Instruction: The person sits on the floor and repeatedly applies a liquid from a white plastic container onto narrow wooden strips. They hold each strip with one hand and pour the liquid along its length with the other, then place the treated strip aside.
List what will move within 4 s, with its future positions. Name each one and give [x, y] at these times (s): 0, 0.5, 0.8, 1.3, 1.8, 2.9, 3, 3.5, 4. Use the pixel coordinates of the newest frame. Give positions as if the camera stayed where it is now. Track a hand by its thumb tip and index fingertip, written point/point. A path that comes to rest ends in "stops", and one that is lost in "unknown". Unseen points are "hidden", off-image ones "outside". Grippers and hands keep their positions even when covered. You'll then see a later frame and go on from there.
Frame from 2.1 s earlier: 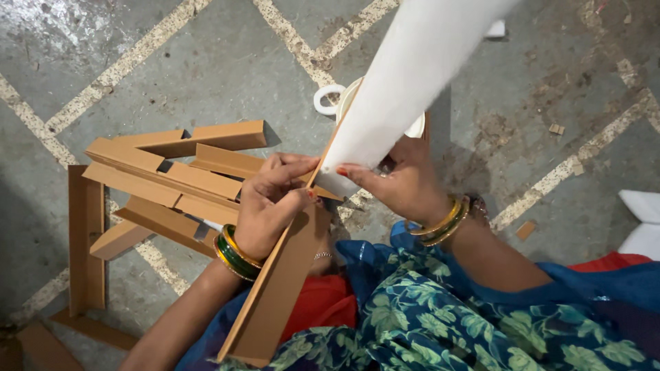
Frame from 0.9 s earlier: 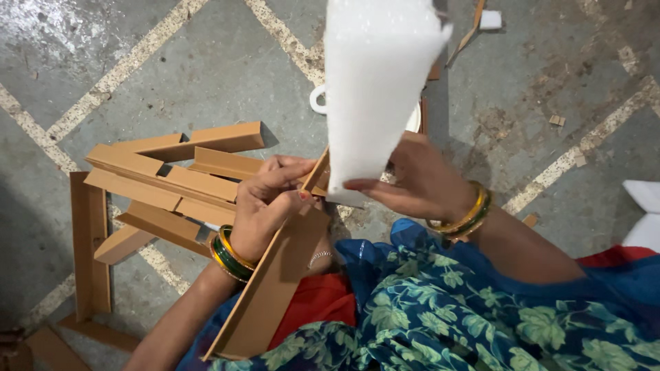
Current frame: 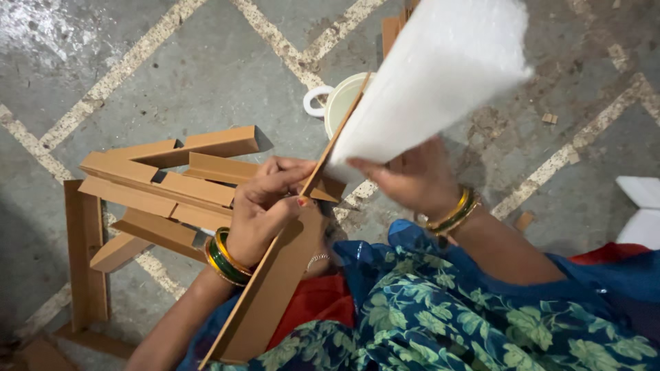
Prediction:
brown notched angle strip: [292, 229] [299, 224] [268, 206] [264, 209] [266, 211] [293, 199] [294, 198] [291, 199] [304, 207]
long white foam strip: [428, 80] [482, 39] [447, 76] [441, 52] [400, 79] [447, 148] [455, 133] [471, 133] [542, 59]
left hand: [297, 207]/[315, 169] [291, 212]/[310, 175] [243, 187]/[258, 144] [248, 188]/[260, 147] [251, 188]/[266, 149] [272, 171]/[290, 144] [275, 175]/[295, 147] [271, 184]/[294, 150] [291, 204]/[307, 161]
right hand: [348, 166]/[356, 138] [414, 88]/[427, 78] [384, 118]/[393, 105] [388, 107]/[401, 90] [367, 125]/[374, 120] [352, 150]/[355, 132] [358, 128]/[369, 112] [361, 144]/[371, 121] [442, 57]/[463, 44]

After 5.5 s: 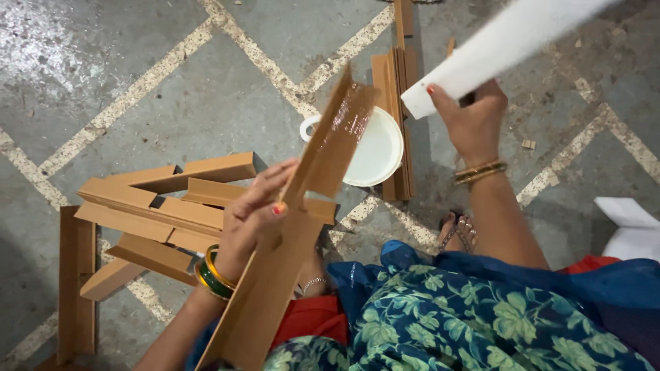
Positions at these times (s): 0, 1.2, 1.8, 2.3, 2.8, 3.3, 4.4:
brown notched angle strip: [292, 216] [239, 143] [213, 146] [215, 157] [220, 161] [200, 167] [198, 154]
long white foam strip: [500, 46] [371, 93] [418, 227] [402, 228] [404, 233] [394, 234] [387, 255]
left hand: [280, 211]/[295, 170] [252, 185]/[219, 148] [261, 183]/[241, 154] [277, 189]/[253, 161] [278, 192]/[260, 174] [253, 187]/[237, 163] [264, 194]/[251, 175]
right hand: [429, 88]/[444, 76] [354, 150]/[355, 136] [342, 196]/[344, 176] [336, 182]/[341, 164] [335, 181]/[339, 164] [338, 188]/[341, 170] [332, 189]/[336, 173]

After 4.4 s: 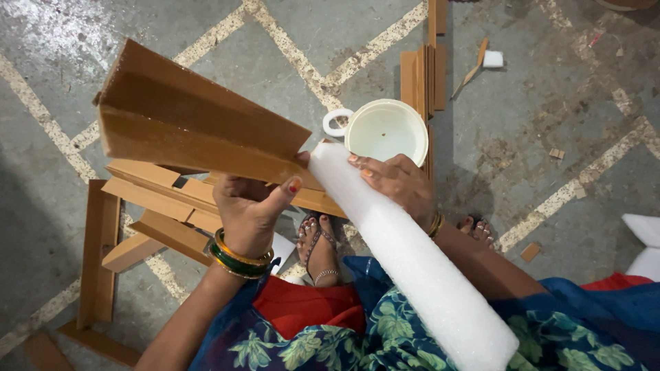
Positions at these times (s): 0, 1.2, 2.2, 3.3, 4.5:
brown notched angle strip: [232, 136] [176, 163] [183, 164] [184, 162] [261, 185]
long white foam strip: [410, 256] [501, 175] [427, 261] [454, 109] [445, 114]
left hand: [294, 183]/[282, 162] [162, 189]/[172, 153] [260, 193]/[249, 169] [262, 183]/[247, 160] [292, 210]/[309, 196]
right hand: [360, 183]/[365, 168] [436, 136]/[444, 126] [368, 188]/[373, 179] [396, 149]/[405, 135] [413, 169]/[412, 142]

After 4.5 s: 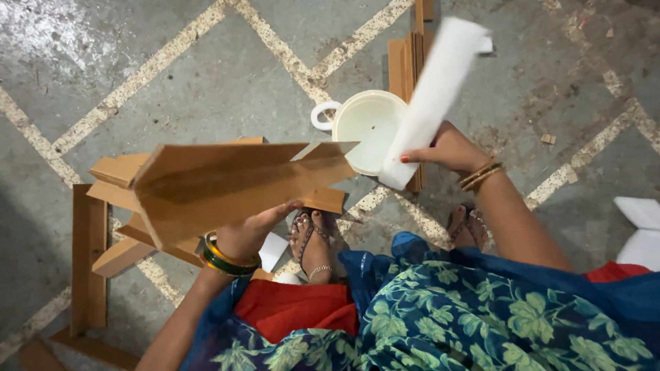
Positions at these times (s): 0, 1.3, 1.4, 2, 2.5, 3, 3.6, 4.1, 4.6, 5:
brown notched angle strip: [247, 183] [234, 207] [229, 206] [245, 217] [247, 206] [250, 215] [250, 226] [247, 223] [247, 221] [251, 217]
long white foam strip: [433, 101] [394, 86] [398, 89] [393, 93] [388, 86] [389, 82] [369, 99] [375, 94] [382, 91] [399, 90]
left hand: [281, 207]/[297, 193] [265, 224]/[283, 211] [264, 218]/[277, 208] [276, 234]/[296, 218] [293, 231]/[312, 213] [252, 295]/[187, 184] [271, 292]/[244, 222] [265, 279]/[233, 211] [264, 281]/[233, 212] [259, 281]/[228, 212]
right hand: [403, 159]/[401, 131] [360, 143]/[369, 122] [364, 138]/[371, 122] [356, 148]/[358, 128] [343, 153]/[345, 138] [355, 145]/[360, 123] [327, 168]/[326, 148] [337, 164]/[341, 138] [342, 159]/[343, 140] [352, 156]/[361, 135]

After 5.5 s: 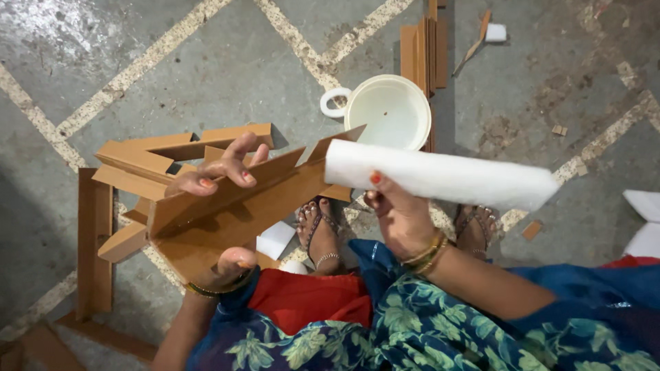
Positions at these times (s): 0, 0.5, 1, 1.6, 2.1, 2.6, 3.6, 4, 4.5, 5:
brown notched angle strip: [258, 198] [258, 203] [267, 201] [271, 215] [263, 204] [263, 202] [244, 177] [203, 197] [194, 226] [221, 192]
long white foam strip: [438, 177] [409, 193] [446, 96] [427, 99] [426, 93] [377, 69] [405, 69] [492, 69] [503, 101] [519, 121]
left hand: [251, 261]/[215, 195] [271, 264]/[236, 196] [276, 273]/[246, 203] [296, 283]/[269, 208] [282, 273]/[253, 198] [277, 263]/[252, 189] [207, 232]/[180, 173] [89, 284]/[60, 222] [69, 356]/[15, 275] [105, 270]/[95, 210]
right hand: [379, 176]/[380, 172] [367, 206]/[362, 196] [390, 152]/[390, 137] [348, 166]/[352, 145] [358, 148]/[360, 124] [342, 150]/[358, 110] [370, 131]/[386, 100] [416, 115]/[431, 97] [393, 161]/[404, 139] [435, 132]/[447, 112]

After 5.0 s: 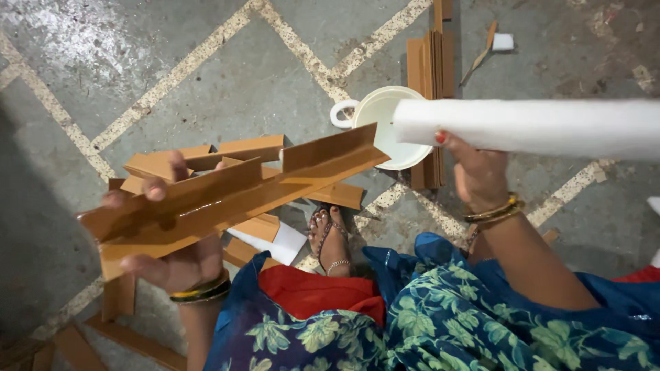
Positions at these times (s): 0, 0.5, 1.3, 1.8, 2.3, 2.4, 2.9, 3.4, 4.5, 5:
brown notched angle strip: [237, 196] [269, 191] [276, 200] [273, 206] [276, 203] [276, 203] [276, 208] [279, 204] [280, 198] [281, 196]
long white foam strip: [526, 127] [465, 166] [445, 176] [435, 185] [419, 193] [413, 198] [407, 235] [405, 223] [423, 187] [432, 182]
left hand: [132, 266]/[125, 211] [213, 236]/[191, 192] [223, 257]/[198, 213] [230, 255]/[207, 214] [233, 248]/[210, 205] [235, 246]/[209, 205] [233, 254]/[207, 209] [223, 248]/[204, 209] [210, 239]/[203, 211] [213, 238]/[202, 208]
right hand: [443, 139]/[455, 120] [402, 159]/[408, 153] [388, 170]/[399, 157] [372, 181]/[378, 166] [356, 190]/[364, 170] [354, 194]/[360, 173] [368, 205]/[358, 185] [372, 191]/[367, 175] [393, 161]/[386, 148] [403, 163]/[400, 147]

